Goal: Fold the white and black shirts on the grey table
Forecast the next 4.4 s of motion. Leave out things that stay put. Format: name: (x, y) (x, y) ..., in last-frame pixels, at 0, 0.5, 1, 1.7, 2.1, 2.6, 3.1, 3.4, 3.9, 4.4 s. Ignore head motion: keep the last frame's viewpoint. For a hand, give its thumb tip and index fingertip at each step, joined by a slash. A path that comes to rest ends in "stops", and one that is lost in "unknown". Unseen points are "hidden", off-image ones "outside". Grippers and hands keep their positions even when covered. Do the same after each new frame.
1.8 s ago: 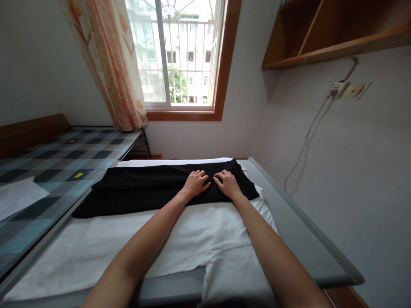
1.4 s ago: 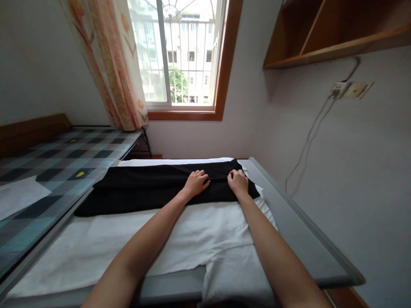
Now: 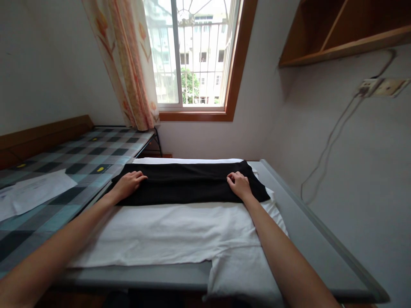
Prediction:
left hand: (140, 183)/(147, 180) (116, 185)/(122, 185) (120, 187)/(124, 186) (182, 182)/(189, 180) (189, 179)/(192, 179) (190, 183)/(193, 182) (190, 179)/(190, 178) (187, 180)/(186, 173) stops
right hand: (228, 178)/(227, 179) (229, 178)/(227, 179) (226, 180)/(225, 178) (221, 180)/(219, 178) (221, 178)/(220, 177) (221, 180)/(220, 179) (227, 175)/(228, 171) (239, 173)/(242, 169) (249, 176)/(251, 176) (219, 171)/(223, 165)

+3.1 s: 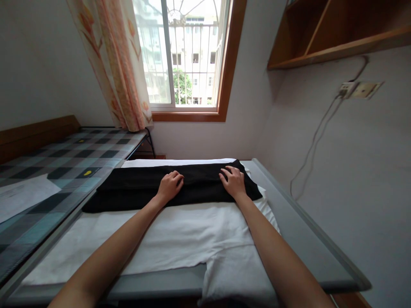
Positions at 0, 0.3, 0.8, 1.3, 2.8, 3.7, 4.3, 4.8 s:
right hand: (220, 175)/(221, 171) (232, 172)/(235, 168) (242, 175)/(243, 175) (213, 171)/(216, 165) (219, 176)/(224, 171) (212, 180)/(213, 173) (212, 180)/(214, 173) unknown

